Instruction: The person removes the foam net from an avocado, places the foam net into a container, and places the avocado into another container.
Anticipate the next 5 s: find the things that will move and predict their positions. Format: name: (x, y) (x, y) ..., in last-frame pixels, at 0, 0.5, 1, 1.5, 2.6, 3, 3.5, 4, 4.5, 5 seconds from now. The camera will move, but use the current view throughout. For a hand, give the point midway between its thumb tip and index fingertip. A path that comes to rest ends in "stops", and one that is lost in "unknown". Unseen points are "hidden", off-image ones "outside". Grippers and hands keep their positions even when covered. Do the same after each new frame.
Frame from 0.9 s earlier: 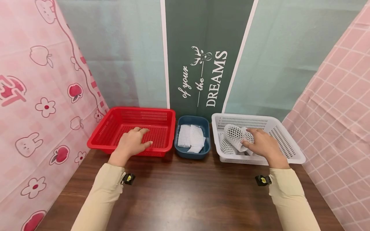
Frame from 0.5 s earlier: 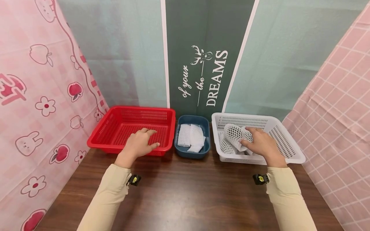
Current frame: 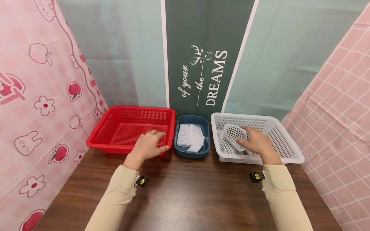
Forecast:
dark green avocado: (234, 133) (234, 133) (234, 133) (234, 133) (232, 132) (232, 132) (233, 127) (231, 130) (226, 135) (220, 142)
white foam net: (234, 135) (234, 135) (234, 135) (234, 135) (230, 131) (230, 131) (231, 127) (230, 129) (225, 134) (217, 141)
left hand: (168, 142) (177, 145) (187, 150) (193, 154) (197, 159) (196, 159) (195, 155) (193, 157) (189, 160) (183, 165)
right hand: (245, 133) (242, 133) (240, 132) (238, 132) (235, 133) (235, 133) (237, 128) (235, 130) (231, 135) (223, 142)

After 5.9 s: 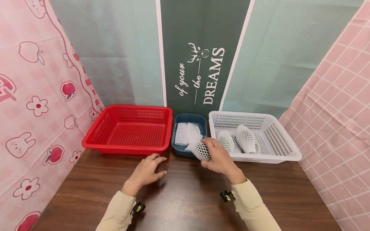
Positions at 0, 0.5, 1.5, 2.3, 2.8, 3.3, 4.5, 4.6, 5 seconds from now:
dark green avocado: (202, 151) (194, 158) (184, 168) (185, 168) stops
white foam net: (200, 151) (192, 158) (182, 168) (184, 168) (187, 167) stops
left hand: (168, 167) (160, 167) (151, 170) (152, 169) (162, 169) (172, 170) (178, 168) (178, 168) (181, 169)
right hand: (206, 152) (197, 160) (188, 170) (189, 168) (194, 167) (199, 167) (205, 169) stops

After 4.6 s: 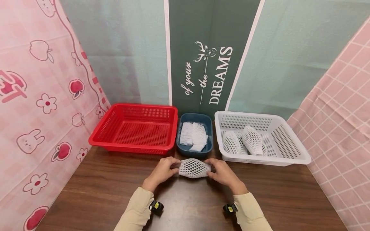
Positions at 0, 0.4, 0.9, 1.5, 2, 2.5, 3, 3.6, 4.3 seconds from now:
dark green avocado: (193, 168) (193, 168) (193, 169) (192, 169) (191, 169) (188, 169) (187, 168) (184, 168) (182, 168)

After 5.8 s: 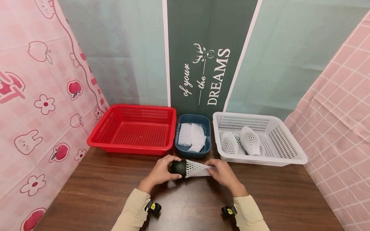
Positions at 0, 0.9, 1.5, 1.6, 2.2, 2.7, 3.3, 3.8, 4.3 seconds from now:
dark green avocado: (179, 168) (174, 168) (165, 164) (164, 163) (155, 146) (154, 145) (151, 146) (149, 139) (160, 123)
white foam net: (197, 169) (204, 170) (204, 162) (204, 160) (202, 140) (200, 135) (189, 133) stops
left hand: (184, 171) (175, 170) (165, 168) (164, 166) (155, 149) (154, 147) (151, 148) (150, 140) (150, 140)
right hand: (211, 170) (219, 170) (218, 164) (217, 161) (214, 144) (211, 138) (206, 139) (198, 142) (196, 145)

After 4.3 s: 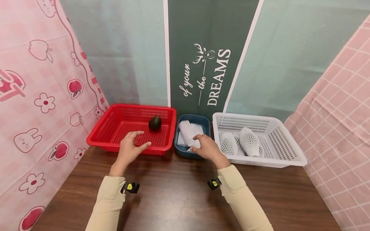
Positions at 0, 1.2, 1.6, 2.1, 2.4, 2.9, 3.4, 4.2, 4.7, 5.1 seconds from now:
left hand: (149, 139) (173, 148) (180, 150) (186, 152) (190, 154) (195, 156) (200, 159) (206, 164) (206, 169) (205, 169)
right hand: (196, 145) (214, 144) (221, 143) (230, 144) (235, 143) (241, 143) (249, 140) (254, 138) (251, 141) (251, 141)

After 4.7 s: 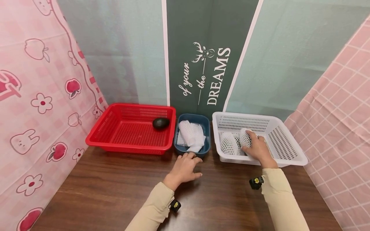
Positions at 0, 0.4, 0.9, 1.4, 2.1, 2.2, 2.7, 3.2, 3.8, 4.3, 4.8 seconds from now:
avocado in white foam net: (246, 139) (246, 138) (247, 136) (247, 135) (241, 138) (240, 138) (231, 142) (222, 146) (209, 152) (199, 157) (192, 163)
left hand: (206, 169) (205, 169) (205, 164) (203, 162) (197, 164) (195, 165) (188, 165) (182, 166) (176, 168) (170, 169) (166, 169)
right hand: (251, 140) (251, 140) (253, 136) (252, 136) (247, 139) (246, 139) (238, 142) (229, 146) (215, 153) (206, 160) (199, 166)

